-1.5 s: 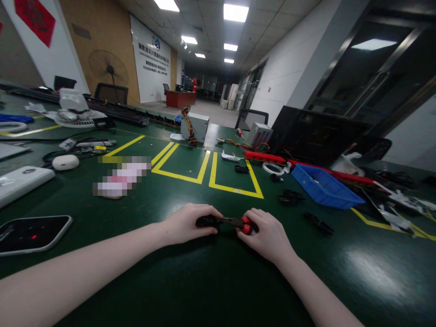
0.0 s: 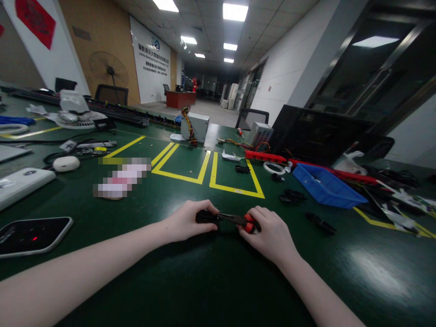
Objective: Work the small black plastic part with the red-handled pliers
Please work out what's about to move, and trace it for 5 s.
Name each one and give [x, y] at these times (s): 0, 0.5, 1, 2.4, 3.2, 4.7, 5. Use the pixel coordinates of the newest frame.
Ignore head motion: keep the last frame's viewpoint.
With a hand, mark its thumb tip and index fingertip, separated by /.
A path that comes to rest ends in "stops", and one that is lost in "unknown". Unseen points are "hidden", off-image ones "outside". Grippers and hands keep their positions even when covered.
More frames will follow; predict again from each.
small black plastic part: [207, 218] [208, 221] [209, 220] [210, 227] [214, 228] [211, 229] [210, 228]
left hand: [216, 229]/[218, 217] [213, 230]/[221, 218] [216, 229]/[223, 217] [217, 236]/[230, 221] stops

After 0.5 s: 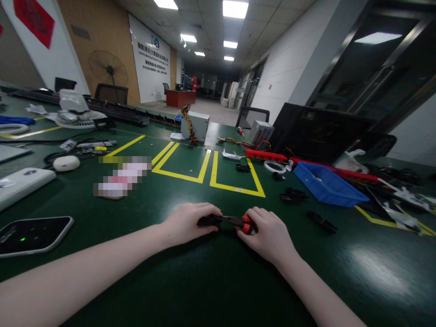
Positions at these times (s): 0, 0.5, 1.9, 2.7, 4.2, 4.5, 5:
small black plastic part: [208, 221] [210, 219] [211, 227] [215, 228] [212, 228] [211, 227] [210, 224]
left hand: [214, 229]/[222, 217] [217, 228]/[224, 217] [218, 235]/[231, 220] [218, 239]/[232, 222] [218, 237]/[232, 224] [218, 237]/[232, 221] [218, 235]/[226, 220]

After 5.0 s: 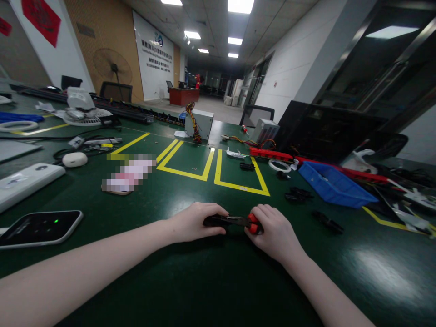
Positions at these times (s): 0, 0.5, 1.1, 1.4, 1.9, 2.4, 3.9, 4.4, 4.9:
red-handled pliers: [250, 223] [250, 223] [250, 223] [250, 223] [252, 217] [253, 220] [250, 223] [254, 225] [256, 231]
left hand: [223, 233]/[231, 218] [221, 234]/[229, 221] [222, 233]/[228, 216] [222, 232]/[224, 219] [222, 227]/[223, 212] [223, 226]/[227, 211] [222, 226]/[229, 217] [222, 227]/[229, 216] [223, 233]/[232, 222]
right hand: [250, 225]/[251, 223] [250, 225]/[252, 223] [249, 225]/[252, 224] [250, 224]/[252, 221] [252, 220]/[253, 213] [245, 226]/[252, 215] [247, 232]/[248, 205] [256, 235]/[256, 216] [260, 241]/[259, 223]

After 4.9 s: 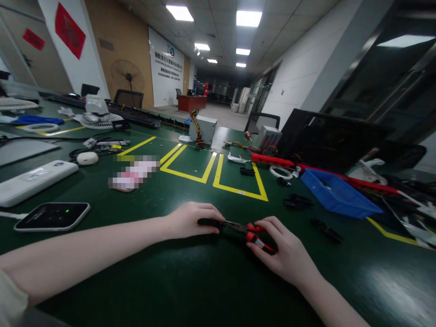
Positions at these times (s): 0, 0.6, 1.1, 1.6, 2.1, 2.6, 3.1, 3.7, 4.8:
red-handled pliers: [249, 233] [252, 240] [252, 242] [253, 238] [255, 239] [252, 242] [252, 240] [250, 238] [251, 236]
small black plastic part: [211, 223] [212, 229] [212, 232] [215, 230] [215, 229] [214, 232] [214, 227] [214, 227] [214, 222]
left hand: [216, 232]/[226, 222] [216, 239]/[225, 230] [216, 243]/[226, 230] [218, 238]/[233, 225] [217, 239]/[233, 223] [212, 240]/[224, 232] [214, 234]/[225, 226] [213, 234]/[222, 224] [217, 227]/[227, 214]
right hand: [252, 242]/[253, 226] [253, 247]/[254, 228] [256, 250]/[255, 231] [254, 246]/[255, 230] [254, 247]/[255, 233] [254, 252]/[254, 235] [249, 249]/[251, 239] [249, 249]/[251, 235] [246, 244]/[249, 236]

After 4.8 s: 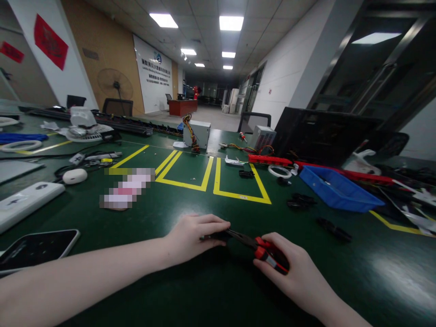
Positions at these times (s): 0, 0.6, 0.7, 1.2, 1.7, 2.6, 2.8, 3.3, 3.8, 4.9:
red-handled pliers: [260, 247] [262, 244] [263, 244] [265, 241] [267, 242] [263, 245] [263, 246] [265, 247] [274, 255] [271, 256]
tiny metal pin: hidden hidden hidden hidden hidden [230, 260] [230, 260] [230, 260] hidden [231, 251]
left hand: [222, 242]/[231, 226] [221, 244]/[232, 222] [220, 241]/[230, 221] [220, 238]/[233, 215] [223, 251]/[233, 238] [222, 248]/[230, 233] [223, 248]/[232, 233] [220, 249]/[231, 234] [225, 262]/[230, 262] [227, 247]/[230, 247]
right hand: [255, 257]/[257, 246] [257, 253]/[259, 246] [257, 252]/[259, 246] [259, 251]/[261, 242] [264, 253]/[265, 238] [263, 256]/[262, 240] [263, 257]/[262, 242] [268, 253]/[264, 235] [278, 253]/[270, 230] [271, 259]/[266, 229]

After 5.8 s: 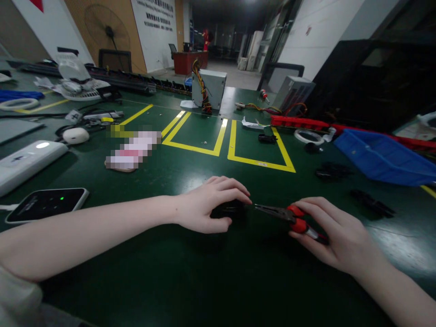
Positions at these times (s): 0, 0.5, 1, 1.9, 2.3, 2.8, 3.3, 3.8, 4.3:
red-handled pliers: [293, 217] [290, 220] [289, 222] [283, 225] [282, 225] [282, 225] [281, 225] [283, 222] [279, 222]
small black plastic part: [228, 210] [227, 210] [234, 217] [230, 222] [231, 224] [232, 223] [232, 223] [233, 220] [233, 219]
left hand: [229, 218]/[249, 207] [236, 224]/[252, 197] [233, 225]/[245, 214] [244, 243]/[239, 218] [242, 245]/[245, 218] [242, 244]/[245, 217] [241, 242]/[250, 213] [242, 234]/[258, 205] [241, 231]/[256, 208]
right hand: [294, 229]/[289, 209] [290, 230]/[289, 209] [290, 232]/[289, 211] [284, 235]/[282, 213] [282, 234]/[280, 213] [283, 235]/[281, 214] [281, 235]/[277, 214] [281, 230]/[279, 212] [280, 230]/[280, 210]

